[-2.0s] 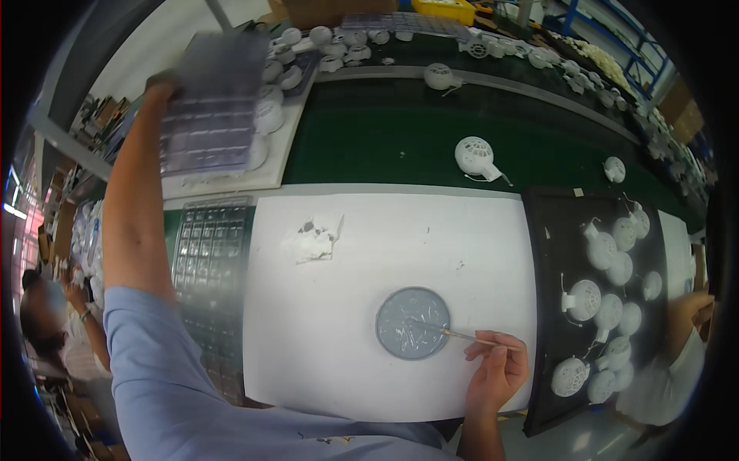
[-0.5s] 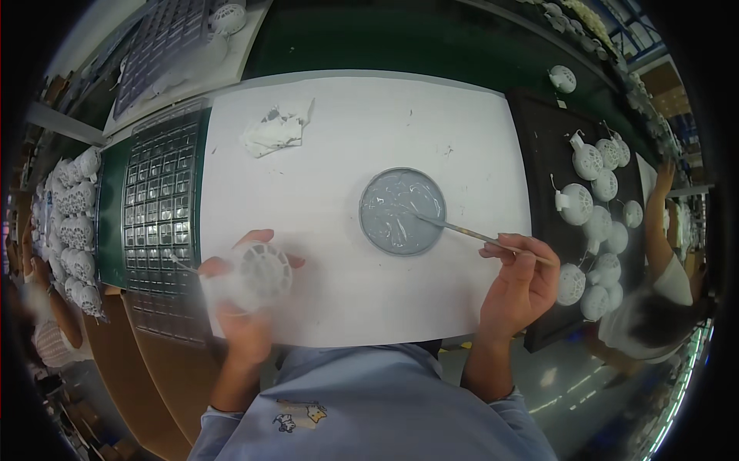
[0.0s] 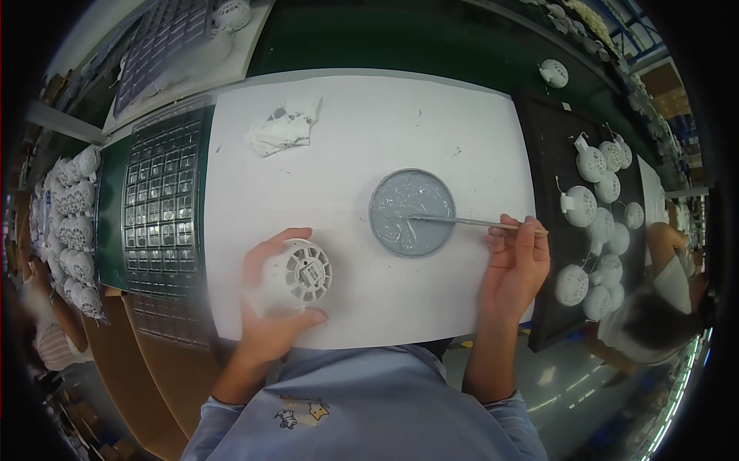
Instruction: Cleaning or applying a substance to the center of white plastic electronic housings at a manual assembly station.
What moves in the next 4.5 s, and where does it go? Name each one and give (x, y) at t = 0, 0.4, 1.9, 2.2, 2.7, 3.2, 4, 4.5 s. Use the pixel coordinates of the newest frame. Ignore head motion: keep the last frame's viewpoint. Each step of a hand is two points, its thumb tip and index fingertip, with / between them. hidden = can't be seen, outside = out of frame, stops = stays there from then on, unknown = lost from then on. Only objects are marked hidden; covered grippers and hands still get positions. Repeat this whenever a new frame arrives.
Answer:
thin applicator brush: (476, 222) (470, 220) (428, 254) (475, 234) (467, 212) (471, 217) (432, 255) (432, 255)
round white plastic housing: (299, 274) (299, 253) (321, 246) (312, 245) (266, 265) (293, 263) (337, 247) (336, 245)
left hand: (327, 317)/(282, 239) (308, 296)/(277, 210) (364, 287)/(304, 216) (341, 286)/(295, 205) (276, 273)/(265, 243) (305, 276)/(285, 250) (367, 288)/(336, 211) (370, 285)/(337, 208)
right hand: (530, 227)/(523, 219) (525, 231)/(523, 219) (519, 285)/(532, 277) (550, 279)/(559, 266) (532, 245)/(531, 237) (535, 249)/(535, 240) (520, 273)/(532, 262) (511, 273)/(524, 261)

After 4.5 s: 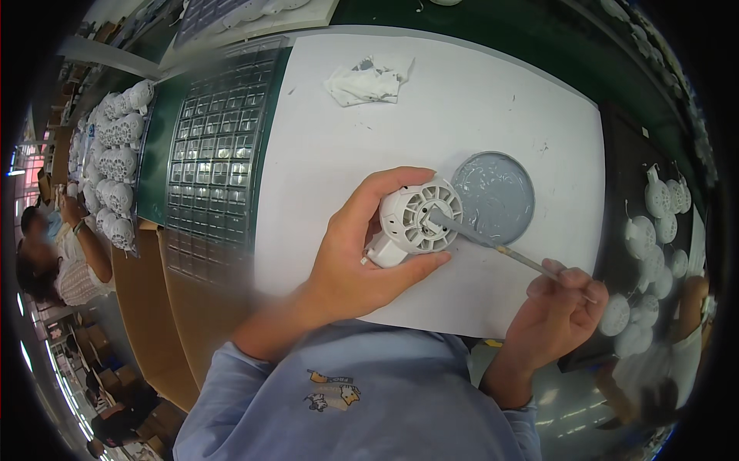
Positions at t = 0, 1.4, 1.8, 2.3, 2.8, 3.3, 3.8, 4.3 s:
thin applicator brush: (506, 250) (532, 223) (529, 227) (534, 228) (534, 221) (541, 237) (546, 231) (536, 227)
round white plastic housing: (420, 217) (192, 62) stops
round white plastic housing: outside outside outside outside (351, 57) (330, 196) (358, 218) (358, 221)
left hand: (441, 266)/(425, 177) (206, 59)/(183, 59) (206, 72)/(179, 61) (272, 14)/outside outside (337, 201)/(299, 148) (370, 275)/(328, 171) (368, 293)/(329, 172)
right hand: (576, 289)/(591, 281) (583, 253)/(582, 251) (577, 254)/(581, 250) (580, 253)/(583, 250) (580, 250)/(580, 246) (588, 267)/(587, 261) (589, 269)/(596, 262) (582, 262)/(595, 251)

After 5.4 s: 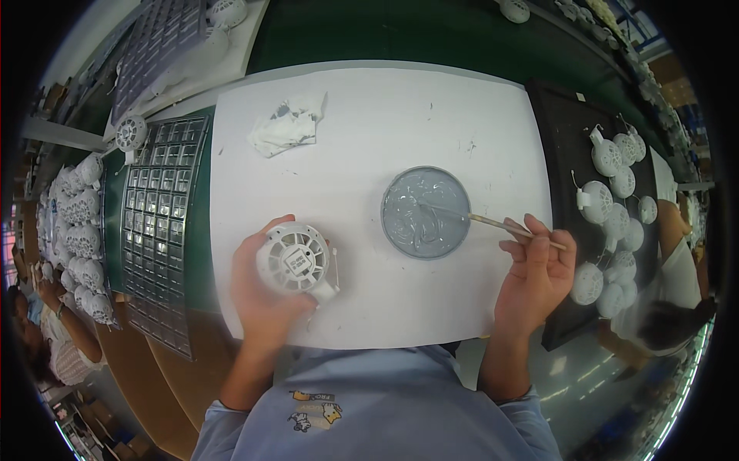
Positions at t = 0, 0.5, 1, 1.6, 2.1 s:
thin applicator brush: (487, 221) (485, 215) (483, 203) (491, 260) (447, 269)
round white plastic housing: (293, 259) (234, 261) (282, 277) (339, 267) (335, 273)
left hand: (318, 298)/(263, 228) (264, 309)/(185, 223) (308, 328)/(245, 236) (365, 330)/(320, 213) (360, 336)/(318, 219)
right hand: (546, 237)/(552, 228) (538, 236)/(537, 222) (549, 232)/(534, 229) (600, 288)/(602, 264) (568, 290)/(584, 257)

